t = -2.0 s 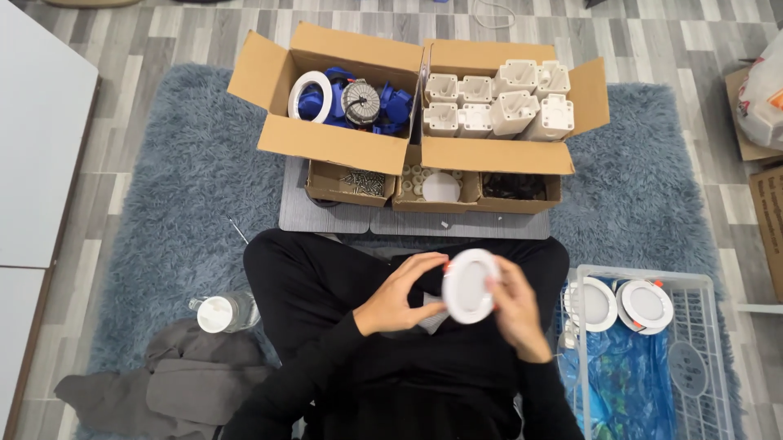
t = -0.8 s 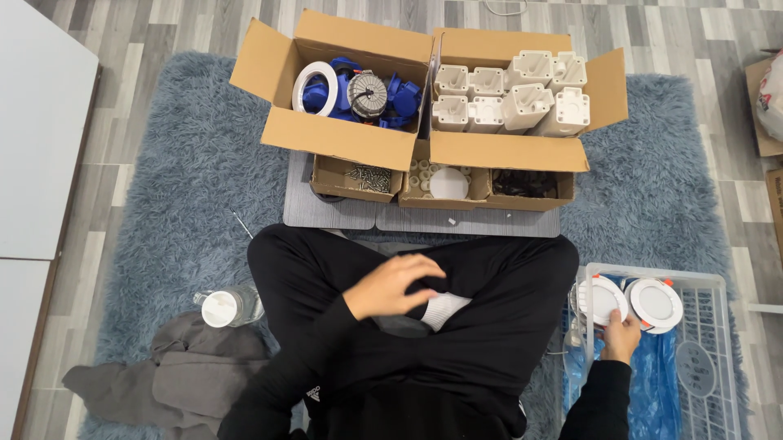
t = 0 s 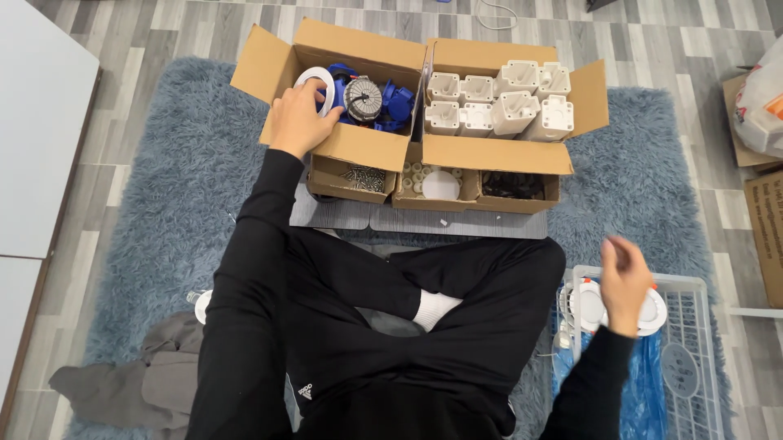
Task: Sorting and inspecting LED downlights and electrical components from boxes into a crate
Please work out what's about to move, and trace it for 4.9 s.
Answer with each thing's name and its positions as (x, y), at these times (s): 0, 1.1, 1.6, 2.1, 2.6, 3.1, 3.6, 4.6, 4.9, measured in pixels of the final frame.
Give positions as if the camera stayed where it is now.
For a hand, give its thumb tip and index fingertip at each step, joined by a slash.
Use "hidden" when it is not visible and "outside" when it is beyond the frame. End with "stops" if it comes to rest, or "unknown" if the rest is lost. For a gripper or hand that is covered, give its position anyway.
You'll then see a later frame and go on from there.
white downlight trim ring: (314, 93) (327, 115) (393, 148) (406, 167) (413, 172) stops
white diffuser disc: (440, 187) hidden hidden (452, 164) (414, 164) stops
grey finned downlight body: (362, 99) (362, 99) (362, 99) (362, 99) (362, 99) (362, 99) (362, 99) (365, 96) (361, 75)
left hand: (336, 110)/(324, 88) (318, 133)/(308, 100) (376, 166)/(370, 137) (400, 196)/(383, 159) (405, 202)/(390, 170) (405, 202)/(391, 172) (406, 200)/(389, 168) (368, 114)/(362, 74) (379, 91)/(352, 45)
right hand: (606, 248)/(612, 240) (400, 194)/(421, 199) (442, 187)/(443, 181) (468, 162)/(477, 136) (432, 161)/(434, 144) (426, 173)/(427, 156) (421, 178)/(419, 164) (445, 188)/(455, 162) (449, 187)/(456, 162)

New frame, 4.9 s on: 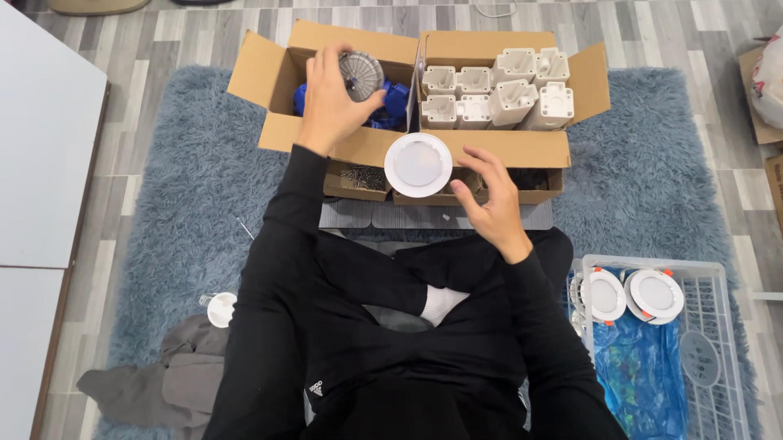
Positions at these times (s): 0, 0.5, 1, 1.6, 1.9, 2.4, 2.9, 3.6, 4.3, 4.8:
white downlight trim ring: (418, 165) (418, 165) (418, 165) (418, 165) (418, 165) (422, 165) (423, 169) (425, 172) (449, 249) (443, 297)
grey finned downlight body: (360, 77) (414, 141) (431, 160) (431, 158) (423, 158) (423, 163) (423, 166) (427, 177) (424, 249) (426, 299)
left hand: (378, 92)/(348, 48) (439, 171)/(402, 112) (414, 159)/(405, 133) (423, 159)/(399, 145) (420, 155)/(406, 141) (417, 160)/(410, 146) (418, 164)/(409, 151) (418, 196)/(436, 151) (428, 282)/(437, 219) (431, 330)/(442, 269)
right hand: (454, 186)/(459, 160) (429, 193)/(451, 145) (467, 172)/(468, 153) (455, 157)/(455, 138) (436, 162)/(434, 146) (433, 168)/(432, 152) (432, 173)/(431, 158) (431, 175)/(432, 163) (439, 306)/(456, 213) (424, 345)/(450, 250)

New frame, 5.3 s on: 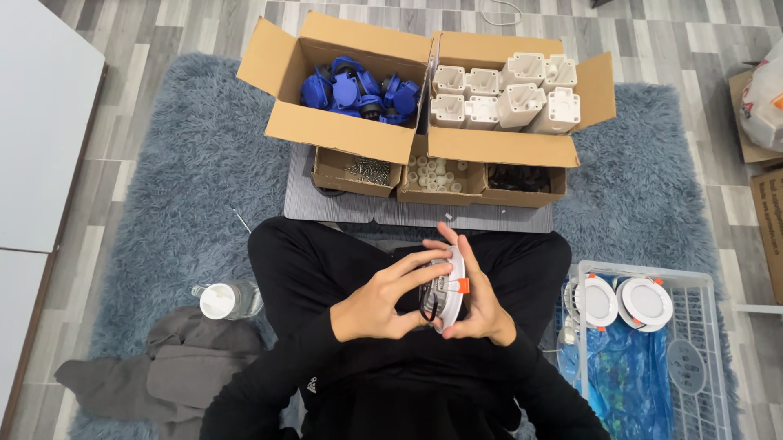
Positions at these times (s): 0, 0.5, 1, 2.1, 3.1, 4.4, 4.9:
white downlight trim ring: (454, 288) (450, 285) (447, 275) (452, 271) (457, 274) (619, 312) (603, 301)
white diffuser disc: hidden hidden hidden hidden (461, 274) (620, 311) (603, 301)
grey finned downlight body: (436, 291) (433, 289) (433, 279) (436, 279) (425, 274) hidden hidden
left hand: (440, 321)/(451, 267) (445, 317)/(451, 262) (446, 308)/(445, 251) (447, 308)/(446, 250) (441, 309)/(435, 250) (436, 267)/(445, 246) (353, 96)/(350, 78)
right hand: (439, 338)/(461, 234) (450, 324)/(455, 229) (430, 324)/(450, 236) (442, 318)/(450, 236) (483, 294)/(455, 238) (636, 324)/(635, 319) (625, 319)/(623, 326)

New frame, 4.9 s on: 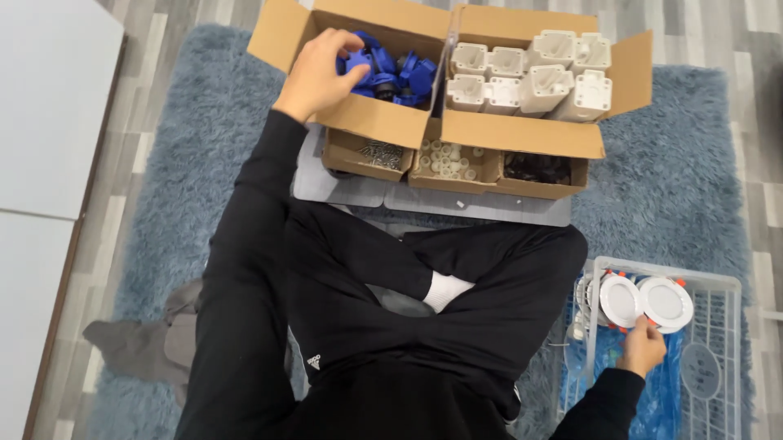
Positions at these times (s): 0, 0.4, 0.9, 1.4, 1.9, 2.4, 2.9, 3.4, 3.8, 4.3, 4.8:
blue socket with flip lid: (357, 66) (361, 62) (356, 55) (381, 147) (404, 217) (415, 205) stops
black rubber gasket: hidden hidden hidden hidden hidden hidden (537, 173) (519, 204) (443, 222) (444, 224) (441, 231)
left hand: (361, 69)/(358, 48) (365, 78)/(360, 42) (358, 76)/(353, 31) (392, 161)/(390, 133) (406, 229)/(418, 224) (411, 216)/(425, 214) (421, 223)/(426, 215) (433, 221)/(431, 196) (429, 223)/(433, 215) (429, 230)/(435, 222) (432, 233)/(437, 230)
right hand: (644, 315)/(641, 322) (656, 306)/(670, 310) (566, 228)/(569, 218) (505, 164)/(514, 172) (503, 163)/(523, 176) (525, 174)/(525, 169) (548, 181)/(545, 168) (517, 199)/(518, 190) (459, 229)/(457, 220) (453, 232)/(452, 225) (446, 236)/(444, 230)

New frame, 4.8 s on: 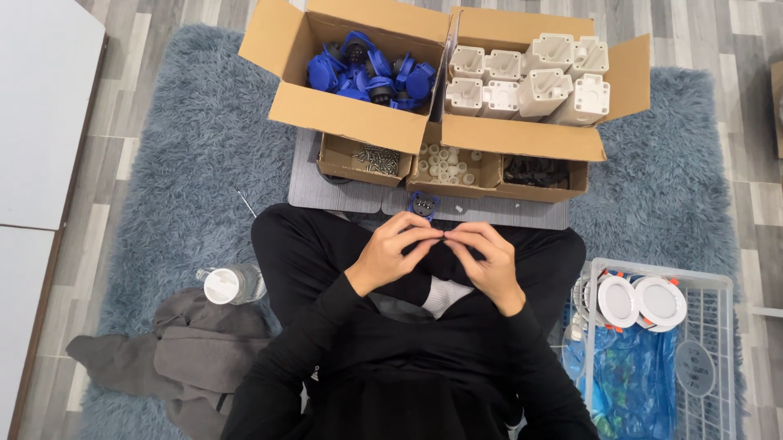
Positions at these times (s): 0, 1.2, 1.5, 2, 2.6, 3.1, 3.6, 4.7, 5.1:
blue socket with flip lid: (422, 205) (429, 209) (430, 211) (430, 212) (423, 211) (421, 212) (424, 211) (416, 249) (410, 240)
black rubber gasket: (443, 235) (429, 211) (429, 214) (429, 219) (423, 222) (422, 223) hidden hidden hidden
left hand: (434, 237)/(439, 234) (414, 209)/(420, 211) (418, 211)/(423, 212) (417, 214)/(420, 215) (430, 232)/(417, 200) (429, 230)/(414, 199) (431, 229)/(420, 194) (422, 270)/(402, 230) (417, 258)/(405, 225)
right hand: (448, 240)/(445, 234) (438, 216)/(437, 214) (439, 215)/(437, 213) (439, 219)/(439, 218) (437, 216)/(436, 216) (435, 221)/(433, 220) (439, 219)/(437, 219) (444, 231)/(443, 221) (553, 107)/(563, 88)

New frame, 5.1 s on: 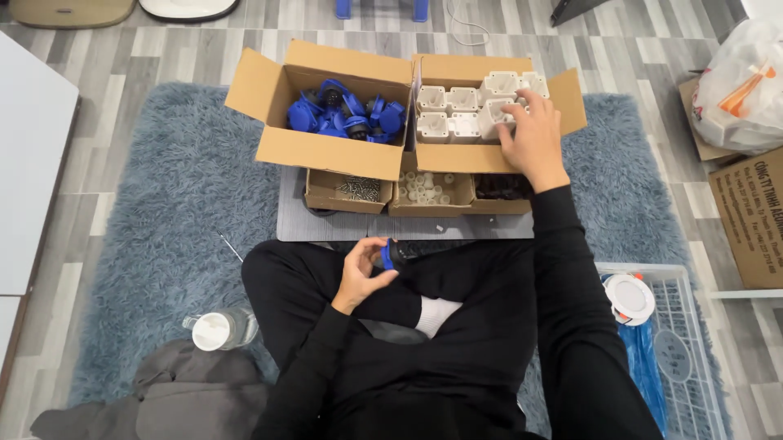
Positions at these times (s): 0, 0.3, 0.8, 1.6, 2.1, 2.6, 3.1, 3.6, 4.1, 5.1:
blue socket with flip lid: (391, 255) (376, 246) (362, 257) (408, 294) (393, 272) (380, 260) (377, 257) (375, 259) (371, 259) (386, 274)
white plastic socket housing: (497, 117) (494, 112) (449, 249) (426, 292) (409, 268) (395, 257) (391, 253) (393, 256) (392, 256) (403, 267)
small white cable gland: hidden hidden hidden hidden hidden hidden hidden hidden (433, 194) (412, 271)
left hand: (400, 274)/(385, 245) (365, 244)/(374, 230) (376, 276)/(363, 240) (414, 313)/(409, 275) (404, 269)/(406, 239) (388, 245)/(388, 237) (392, 250)/(384, 237) (387, 250)/(387, 239) (380, 248)/(386, 239) (403, 273)/(399, 255)
right hand: (498, 127)/(503, 112) (490, 127)/(498, 118) (442, 267)/(456, 240) (407, 310)/(413, 274) (393, 285)/(399, 256) (417, 204)/(420, 190) (403, 183)/(412, 187) (398, 171)/(413, 179) (432, 204)/(430, 193) (411, 279)/(411, 271)

